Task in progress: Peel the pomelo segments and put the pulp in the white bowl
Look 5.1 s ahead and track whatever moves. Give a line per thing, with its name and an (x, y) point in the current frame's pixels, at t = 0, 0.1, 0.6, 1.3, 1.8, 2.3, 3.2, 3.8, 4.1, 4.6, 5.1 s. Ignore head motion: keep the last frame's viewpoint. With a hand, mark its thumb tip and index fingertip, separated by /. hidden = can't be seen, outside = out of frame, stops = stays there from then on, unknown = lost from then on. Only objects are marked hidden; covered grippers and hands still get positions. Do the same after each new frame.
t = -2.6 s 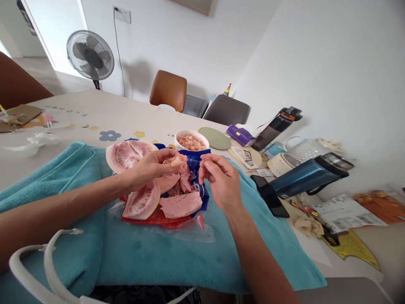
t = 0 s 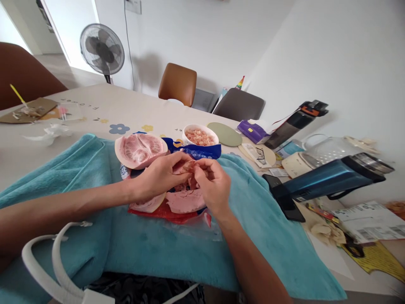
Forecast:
pink pomelo segment: (187, 168) (187, 167) (187, 166) (189, 169) (192, 173) (189, 167) (185, 163) (187, 166) (189, 171) (191, 176) (178, 172)
left hand: (191, 172)/(193, 165) (192, 171)/(194, 165) (193, 171)/(197, 165) (194, 171)/(194, 166) (195, 177)/(196, 172) (196, 168)/(193, 169) (192, 167)/(189, 170) (189, 169)/(189, 172) (191, 173)/(192, 180) (195, 180)/(193, 184) (193, 161)/(185, 163)
right hand: (194, 166)/(194, 165) (197, 164)/(196, 165) (203, 165)/(204, 170) (202, 160)/(202, 164) (204, 160)/(203, 167) (200, 163)/(198, 161) (193, 165)/(192, 170) (194, 163)/(195, 168) (194, 163)/(194, 168) (196, 162)/(199, 169) (199, 159)/(197, 167)

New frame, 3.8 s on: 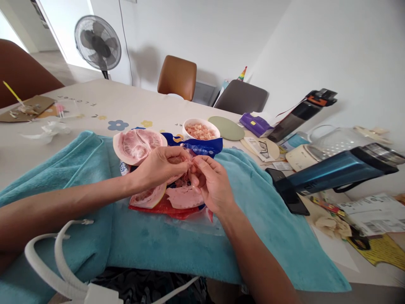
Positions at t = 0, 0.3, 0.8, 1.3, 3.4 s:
pink pomelo segment: (187, 160) (189, 166) (192, 171) (178, 167) (137, 151)
left hand: (190, 164)/(190, 168) (192, 168)/(192, 175) (195, 175)/(194, 179) (193, 155)/(185, 158) (148, 137)/(147, 140)
right hand: (195, 158)/(195, 163) (194, 157)/(195, 163) (197, 156)/(200, 164) (200, 154)/(198, 162) (204, 122)/(206, 122)

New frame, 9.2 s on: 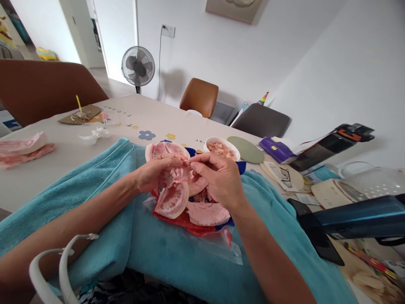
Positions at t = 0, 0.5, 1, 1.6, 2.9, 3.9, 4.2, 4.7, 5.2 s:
pink pomelo segment: (177, 171) (174, 171) (176, 172) (180, 172) (188, 170) (182, 163) (183, 166) (188, 172) (190, 170)
left hand: (185, 162)/(185, 163) (184, 160)/(184, 163) (185, 163)/(183, 166) (181, 177)/(191, 170) (192, 177)/(194, 167) (186, 167)/(191, 160) (186, 173)/(191, 158) (189, 180)/(197, 166) (192, 180)/(199, 167)
right hand: (191, 164)/(189, 162) (194, 166)/(193, 162) (207, 160)/(205, 157) (234, 144)/(231, 146) (193, 170)/(193, 171) (213, 160)/(209, 160) (213, 163)/(217, 181) (204, 169)/(195, 157) (206, 165)/(203, 168)

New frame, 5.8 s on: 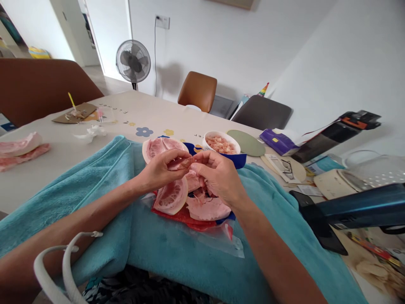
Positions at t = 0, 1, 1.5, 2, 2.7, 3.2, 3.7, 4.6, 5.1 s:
pink pomelo segment: (183, 164) (184, 163) (184, 163) (186, 162) (182, 160) (183, 160) (180, 157) (177, 156) (181, 157)
right hand: (192, 164)/(193, 160) (198, 156)/(194, 160) (193, 159)/(195, 161) (198, 159)/(197, 159) (186, 159)/(192, 164) (190, 164)/(189, 164) (205, 156)/(205, 154) (218, 134)/(218, 138) (222, 138)/(219, 138)

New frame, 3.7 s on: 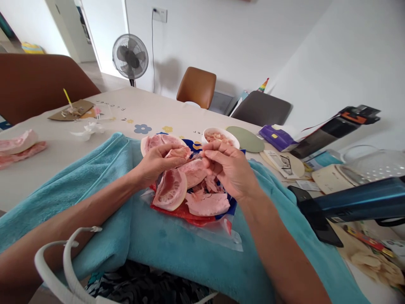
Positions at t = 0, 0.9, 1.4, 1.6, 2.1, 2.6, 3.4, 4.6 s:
pink pomelo segment: (179, 154) (175, 152) (180, 153) (181, 155) (182, 156) (184, 162) (186, 173) (183, 167)
left hand: (188, 159)/(189, 151) (188, 157)/(187, 152) (189, 160)/(188, 149) (190, 163)/(191, 151) (191, 165)/(193, 152) (191, 169)/(190, 159) (189, 182)/(186, 173) (188, 178)/(186, 171)
right hand: (204, 152)/(204, 150) (217, 130)/(217, 134) (221, 134)/(218, 134) (222, 132)/(217, 133) (220, 128)/(222, 132) (193, 156)/(187, 155) (194, 171)/(189, 174) (197, 165)/(191, 171)

